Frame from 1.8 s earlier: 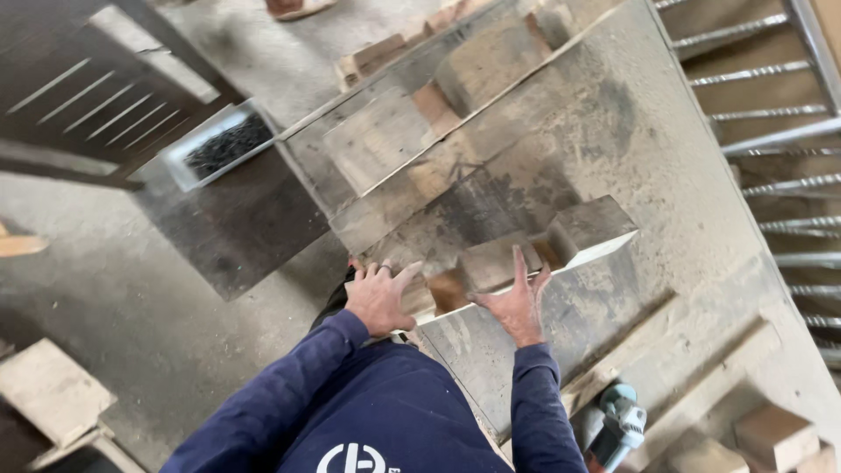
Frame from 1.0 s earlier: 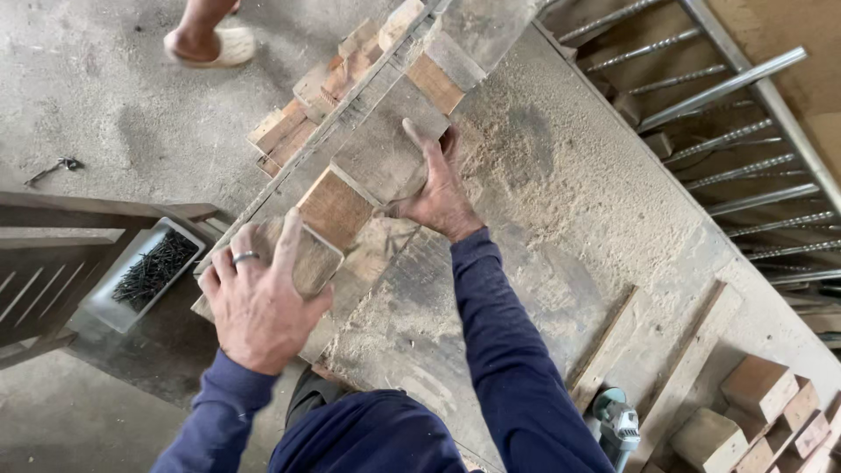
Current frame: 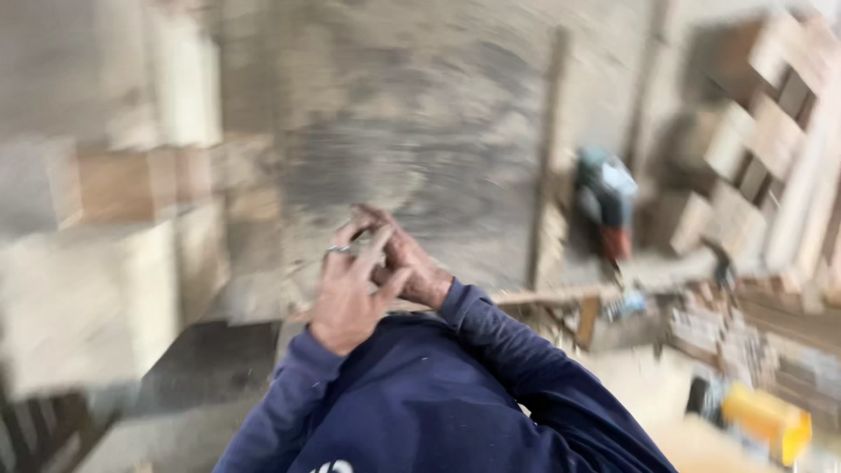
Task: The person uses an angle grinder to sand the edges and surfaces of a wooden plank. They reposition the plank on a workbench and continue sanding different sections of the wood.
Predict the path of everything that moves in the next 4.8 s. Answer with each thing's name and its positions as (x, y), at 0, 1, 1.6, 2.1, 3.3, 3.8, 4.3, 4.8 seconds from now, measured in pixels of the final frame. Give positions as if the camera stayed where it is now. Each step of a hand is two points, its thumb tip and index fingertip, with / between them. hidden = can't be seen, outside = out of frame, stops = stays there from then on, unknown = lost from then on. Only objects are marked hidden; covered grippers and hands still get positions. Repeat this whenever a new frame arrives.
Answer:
reddish wooden plank with three blocks: (723, 138) (723, 138) (756, 197) (687, 136) (465, 170) stops
left hand: (408, 270)/(387, 224) (726, 277)/(734, 245) (777, 217)/(736, 215) (686, 153)/(679, 164) (316, 298)/(299, 292) (317, 288)/(314, 285) (325, 278)/(324, 283) (330, 220)/(344, 231)
right hand: (358, 266)/(355, 211) (720, 241)/(761, 231) (722, 262)/(772, 242) (699, 264)/(754, 219) (478, 136)/(447, 142) (478, 134)/(449, 139) (477, 133)/(442, 134) (478, 135)/(445, 132)

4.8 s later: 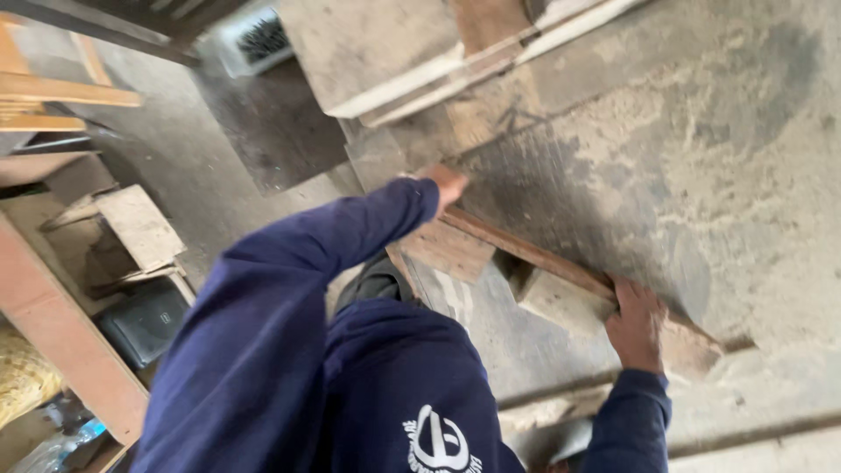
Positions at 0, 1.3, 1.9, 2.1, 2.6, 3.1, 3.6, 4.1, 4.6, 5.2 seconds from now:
reddish wooden plank with three blocks: (568, 289) (568, 302) (547, 288) (547, 282) (526, 288) (534, 303) (515, 257) (518, 250) (519, 259) (529, 256)
left hand: (464, 175)/(455, 191) (496, 193)/(505, 160) (442, 258)/(491, 237) (432, 256)/(483, 229) (422, 243)/(467, 228) (421, 270)/(466, 235) (502, 316)/(547, 259) (518, 295)/(562, 245) (524, 299)/(575, 254) (529, 304)/(576, 252)
right hand: (620, 309)/(610, 272) (627, 327)/(619, 290) (617, 316)/(620, 296) (616, 312)/(617, 295) (586, 320)/(588, 302) (590, 322)/(595, 300) (566, 286)/(583, 267) (595, 298)/(609, 286) (617, 305)/(621, 304) (658, 315)/(680, 294)

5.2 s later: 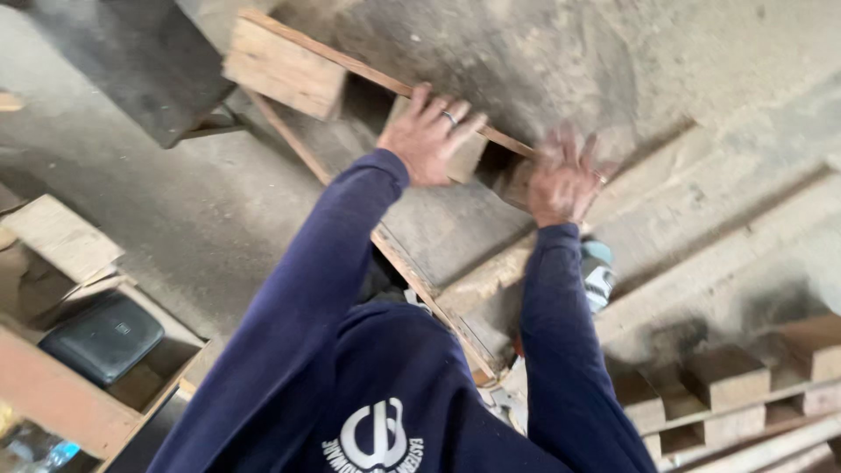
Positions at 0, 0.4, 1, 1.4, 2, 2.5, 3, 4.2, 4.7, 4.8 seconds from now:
reddish wooden plank with three blocks: (427, 129) (410, 134) (382, 114) (342, 109) (362, 105) (393, 128) (430, 127) (434, 123) (438, 142) (437, 143)
left hand: (458, 187)/(478, 108) (467, 180)/(480, 111) (305, 135)/(290, 69) (293, 37)/(280, 29) (278, 32)/(274, 39) (285, 33)/(278, 39) (279, 24)/(275, 24) (482, 128)/(477, 85) stops
right hand: (579, 126)/(599, 99) (489, 115)/(505, 92) (462, 102)/(474, 109) (463, 98)/(474, 107) (458, 94)/(465, 107) (462, 99)/(468, 106) (552, 159)/(576, 135) (545, 157)/(567, 136) (489, 218)/(504, 193) (530, 196)/(574, 175)

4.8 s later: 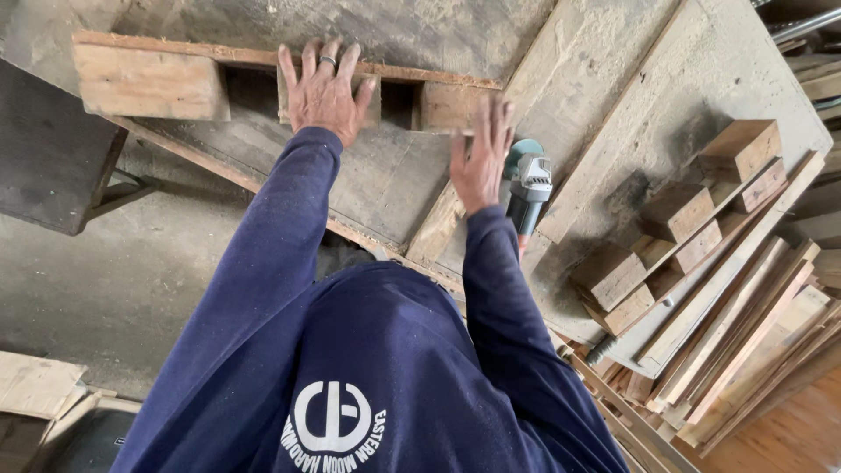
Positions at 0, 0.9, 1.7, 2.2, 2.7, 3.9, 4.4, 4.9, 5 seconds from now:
reddish wooden plank with three blocks: (326, 89) (315, 58) (308, 79) stops
angle grinder: (526, 204) (526, 204) (526, 204) (526, 204) (526, 204) (529, 183) (511, 184) (411, 173) (386, 156)
left hand: (373, 80)/(352, 45) (349, 146)/(321, 83) (397, 239)/(390, 217) (423, 251)/(420, 222) (427, 251)/(422, 227) (483, 263)/(499, 237) (450, 258)/(462, 226) (431, 197)/(429, 190) (404, 176)/(409, 175)
right hand: (445, 128)/(475, 94) (422, 102)/(437, 53) (498, 354)/(468, 349) outside outside (510, 209)/(500, 209) (478, 199)/(488, 193) (380, 220)/(422, 188) (367, 215)/(414, 167)

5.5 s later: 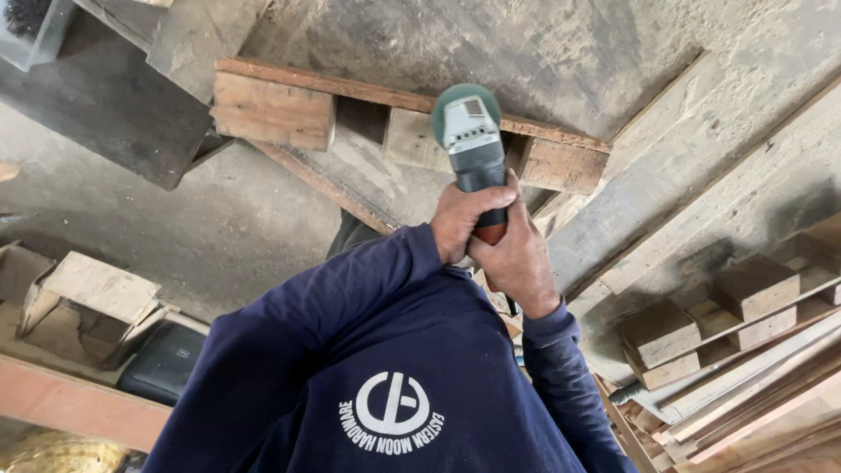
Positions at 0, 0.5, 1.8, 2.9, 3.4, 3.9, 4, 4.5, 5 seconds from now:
angle grinder: (478, 160) (534, 148) (498, 128) (566, 186) (643, 212) (642, 199) (622, 185) (668, 210) (679, 215)
left hand: (506, 195)/(511, 187) (559, 184)/(555, 171) (541, 155)/(528, 131) (567, 223)/(566, 213) (627, 256)/(622, 246) (624, 244)/(615, 237) (599, 233)/(592, 226) (640, 256)/(631, 247) (636, 263)/(627, 255)
right hand: (472, 232)/(517, 168) (514, 217)/(561, 157) (500, 193)/(533, 123) (524, 254)/(574, 200) (578, 273)/(633, 235) (572, 263)/(622, 228) (553, 260)/(599, 217) (593, 268)/(640, 239) (591, 278)/(634, 245)

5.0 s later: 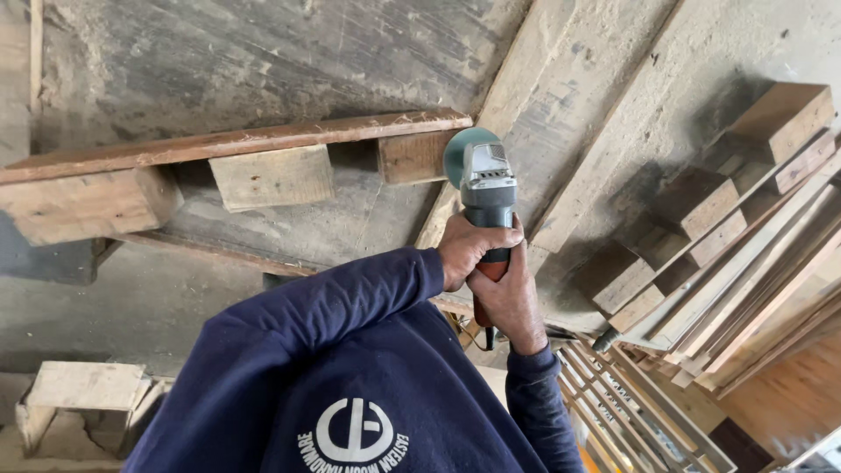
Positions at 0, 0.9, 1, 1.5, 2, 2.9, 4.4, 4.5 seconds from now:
angle grinder: (488, 201) (470, 204) (469, 213) (477, 195) (476, 209) (446, 221) (412, 234) (413, 207)
left hand: (513, 239)/(510, 228) (500, 233)/(495, 220) (502, 237)/(497, 224) (502, 244)/(497, 235) (504, 244)/(500, 233) (481, 245)/(479, 232) (447, 254)/(447, 242) (449, 256)/(448, 247)
right hand: (472, 270)/(513, 216) (458, 271)/(502, 211) (457, 273)/(502, 213) (464, 274)/(502, 227) (464, 278)/(500, 222) (445, 286)/(485, 220) (416, 297)/(450, 226) (418, 290)/(449, 224)

